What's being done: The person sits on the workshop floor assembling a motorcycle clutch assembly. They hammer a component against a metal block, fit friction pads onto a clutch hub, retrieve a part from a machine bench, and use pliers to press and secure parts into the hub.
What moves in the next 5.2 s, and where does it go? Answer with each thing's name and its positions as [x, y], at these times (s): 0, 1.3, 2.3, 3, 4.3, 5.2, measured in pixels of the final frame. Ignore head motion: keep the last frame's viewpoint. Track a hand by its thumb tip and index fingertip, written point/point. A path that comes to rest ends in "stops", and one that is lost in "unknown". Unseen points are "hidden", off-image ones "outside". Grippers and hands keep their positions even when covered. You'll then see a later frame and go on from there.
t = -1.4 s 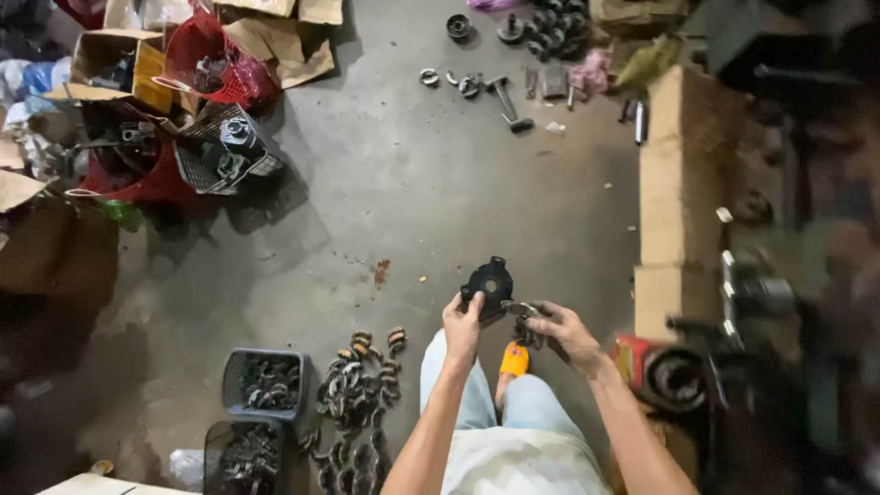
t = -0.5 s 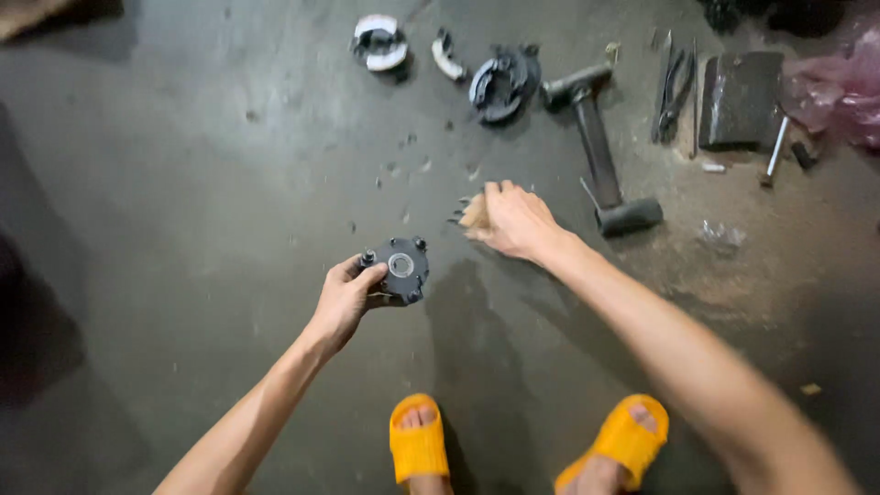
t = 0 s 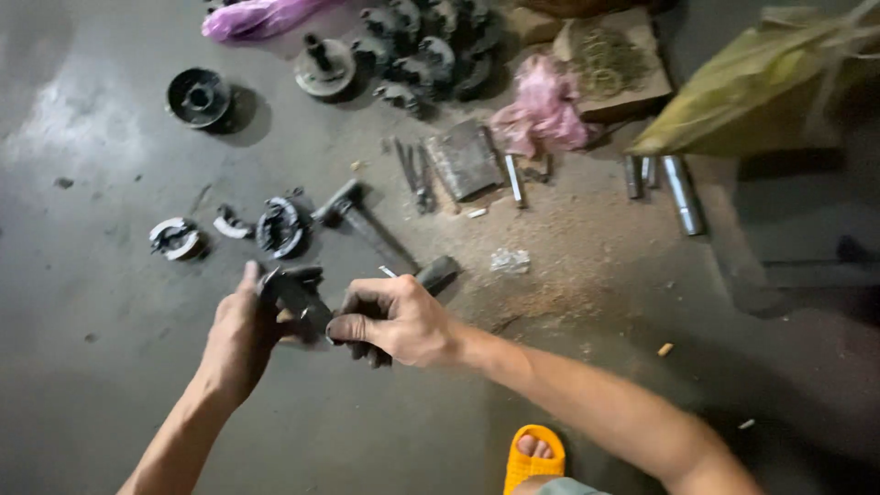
round black clutch hub plate: [297, 300] [307, 218] [363, 263] [374, 281] [401, 266] [447, 164]
metal hammer: [360, 224] [360, 224] [360, 224] [360, 224] [360, 224] [401, 244]
left hand: [251, 266]/[314, 279] [304, 234]/[303, 222] [345, 270]/[348, 264] [338, 279]/[338, 279] [396, 271]/[390, 269] [442, 159]/[430, 163]
right hand: [329, 324]/[346, 331] [540, 172]/[540, 164] [503, 199]/[494, 167] [426, 263]/[417, 248] [430, 263]/[423, 249] [400, 266]/[407, 247]

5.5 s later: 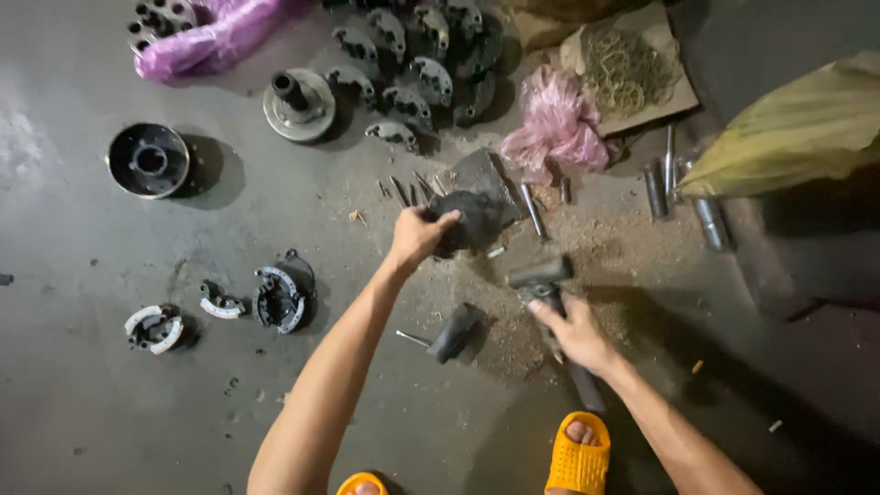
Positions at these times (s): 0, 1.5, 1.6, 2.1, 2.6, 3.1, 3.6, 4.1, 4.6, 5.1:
round black clutch hub plate: [463, 220] [465, 204] [459, 202] [462, 201] [467, 195] [461, 199] [448, 204] [450, 169] [473, 197] [458, 210]
metal hammer: [553, 305] [665, 107] [507, 182] [497, 203] [484, 204] [515, 202] [595, 278] [595, 278] [595, 278] [573, 280]
left hand: [455, 213]/[442, 218] [456, 199]/[447, 210] [458, 200]/[446, 209] [459, 197]/[450, 207] [467, 194]/[458, 204] [456, 193]/[447, 202] [433, 195]/[435, 214] [434, 173]/[437, 191] [448, 192]/[445, 205] [468, 228]/[442, 196]
right hand: [532, 302]/[541, 320] [620, 156]/[618, 133] [513, 196]/[506, 183] [507, 227]/[520, 213] [516, 236]/[531, 208] [513, 235]/[528, 240] [518, 225]/[522, 204] [470, 229]/[477, 214] [479, 236]/[482, 232] [567, 294]/[584, 271]

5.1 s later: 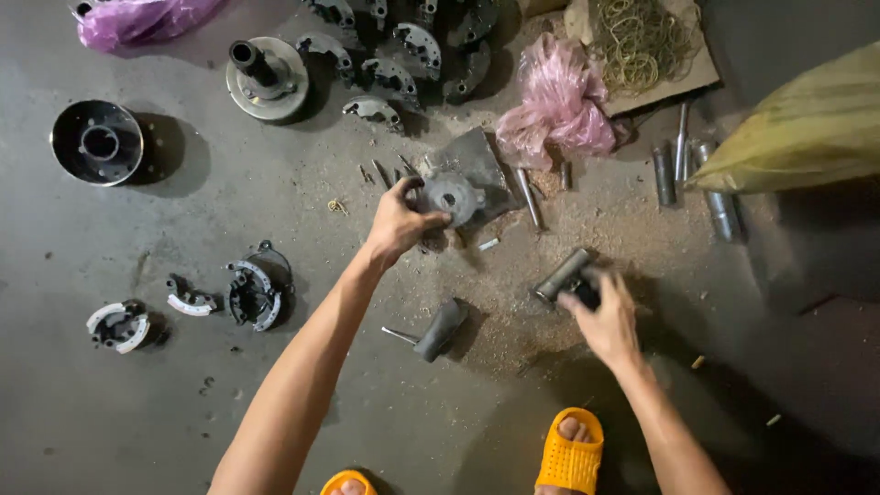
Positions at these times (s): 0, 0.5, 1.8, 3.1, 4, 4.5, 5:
round black clutch hub plate: [448, 201] [453, 206] [469, 202] [440, 198] [462, 183] [449, 200] [470, 200]
metal hammer: [571, 281] [712, 225] [516, 197] [532, 287] [527, 312] [532, 289] [588, 225]
left hand: [459, 222]/[432, 185] [452, 209]/[438, 212] [463, 200]/[449, 198] [445, 200]/[428, 208] [455, 188]/[448, 206] [453, 203]/[434, 199] [466, 197]/[450, 202]
right hand: [564, 292]/[583, 268] [655, 262]/[648, 233] [530, 233]/[544, 216] [526, 268]/[535, 245] [460, 235]/[467, 224] [529, 263]/[548, 239] [573, 242]/[575, 241]

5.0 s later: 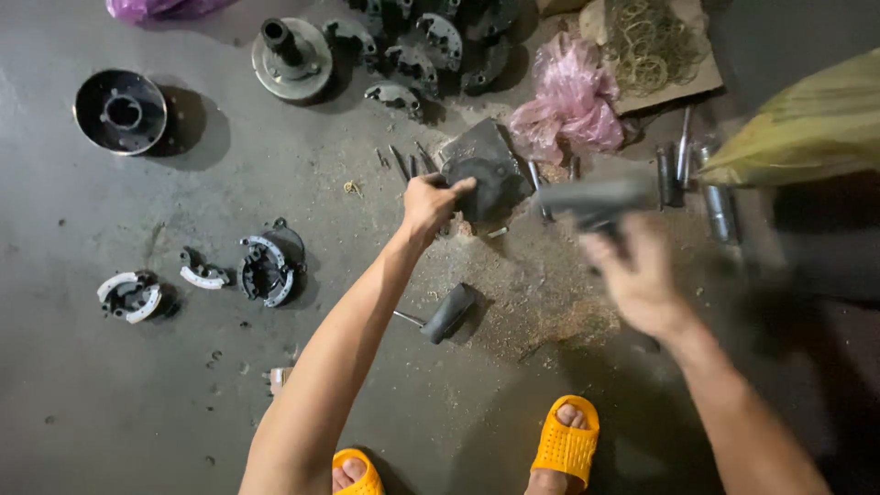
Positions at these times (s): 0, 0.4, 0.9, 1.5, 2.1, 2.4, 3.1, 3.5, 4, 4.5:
round black clutch hub plate: [478, 187] [480, 193] [470, 187] [472, 183] [463, 186] [453, 183] [491, 219] [341, 302] [242, 406] [241, 414]
metal hammer: [598, 206] [525, 188] [513, 194] [560, 131] [576, 242] [587, 264] stops
tan-lined clutch shoe: [287, 373] [287, 373] [287, 373] [287, 373] hidden hidden hidden hidden [282, 365] [229, 350]
tan-lined clutch shoe: hidden [281, 402] [281, 402] hidden hidden hidden hidden hidden hidden [198, 388]
tan-lined clutch shoe: hidden [284, 391] [284, 391] hidden hidden hidden hidden hidden hidden [222, 361]
left hand: [474, 184]/[458, 189] [472, 179]/[459, 188] [470, 180]/[457, 188] [472, 179]/[460, 187] [466, 182]/[451, 198] [459, 175]/[449, 195] [496, 228]/[501, 236] [274, 390]/[256, 363] [194, 430]/[205, 422] [201, 434]/[174, 403]
right hand: [581, 226]/[582, 226] [523, 207]/[543, 194] [527, 223]/[536, 200] [559, 169]/[564, 182] [562, 250]/[576, 252] [534, 212]/[541, 184] [535, 227]/[526, 215] [380, 362]/[367, 353] [265, 403]/[250, 366] [179, 427]/[191, 362]

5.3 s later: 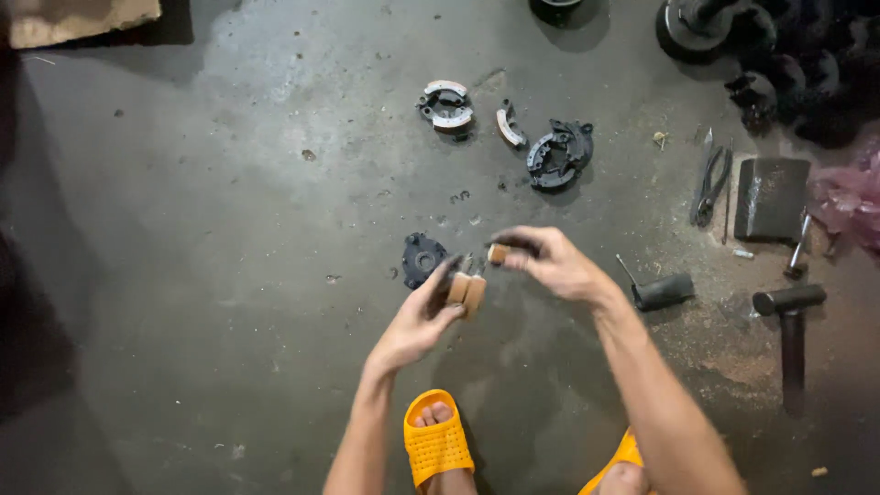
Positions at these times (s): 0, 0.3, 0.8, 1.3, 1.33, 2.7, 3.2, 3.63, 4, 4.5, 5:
round black clutch hub plate: [425, 261] [425, 261] [425, 261] [425, 261] [425, 261] [440, 224] stops
tan-lined clutch shoe: [500, 254] [529, 255] [614, 234] [587, 256] [587, 256] [587, 256] [587, 256] [587, 256] [572, 248] [465, 198] [468, 207]
tan-lined clutch shoe: [458, 289] [460, 274] [511, 277] [483, 269] [480, 270] [451, 268] [442, 259] [405, 246] [398, 203] stops
tan-lined clutch shoe: [473, 294] [472, 277] [517, 277] [493, 257] [489, 258] [548, 248] [487, 240] [467, 234] [459, 266] [461, 264] [436, 263]
left hand: [461, 311]/[458, 263] [465, 288]/[461, 254] [509, 299]/[506, 258] [476, 262]/[481, 250] [477, 265]/[479, 252] [418, 224]/[417, 219] [453, 269]/[432, 250] [418, 264]/[412, 249] [446, 254]/[446, 233] [467, 273]/[447, 256] [432, 293]/[424, 266]
right hand: [502, 259]/[493, 239] [547, 249]/[532, 244] [608, 201]/[602, 194] [488, 247]/[497, 237] [482, 249]/[493, 238] [486, 240]/[489, 235] [485, 234]/[490, 227] [467, 241]/[470, 236] [571, 261]/[571, 235] [467, 212]/[472, 203] [450, 204]/[453, 203]

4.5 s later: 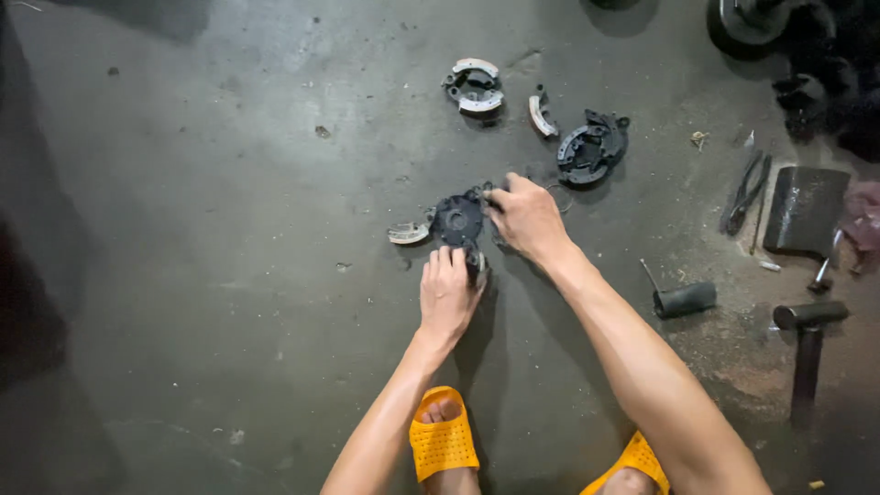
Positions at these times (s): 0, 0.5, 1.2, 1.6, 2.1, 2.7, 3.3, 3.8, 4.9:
tan-lined clutch shoe: [490, 198] [494, 207] [501, 221] stops
tan-lined clutch shoe: [477, 265] [449, 261] [424, 258] [416, 264] stops
dark worn clutch shoe: [573, 146] [573, 146] [578, 146] [614, 249] [549, 241] [554, 232] [539, 255] [537, 244] [565, 263]
dark worn clutch shoe: [584, 175] [584, 175] [584, 175] [584, 175] [584, 175] [584, 175] [584, 175] hidden [598, 206]
dark worn clutch shoe: [612, 139] [612, 139] [612, 139] [612, 139] [612, 139] [612, 139] [612, 139] hidden [638, 206]
thin metal pick rod: [760, 213] [760, 213] [760, 213] [751, 216] [741, 219] [622, 237] hidden hidden hidden
left hand: [482, 275]/[463, 256] [443, 292]/[437, 264] [440, 266]/[427, 256] [591, 198]/[610, 217] [536, 251]/[540, 213] [552, 243]/[544, 211] [548, 291]/[549, 262] [532, 261]/[535, 243] [586, 216]/[585, 206]
right hand: [488, 211]/[494, 203] [469, 201]/[472, 200] [549, 161]/[572, 164] [656, 181]/[652, 179] [763, 179]/[752, 183] [593, 244]/[584, 234] [539, 323]/[561, 310] [563, 155]/[571, 158] [603, 226]/[611, 204]

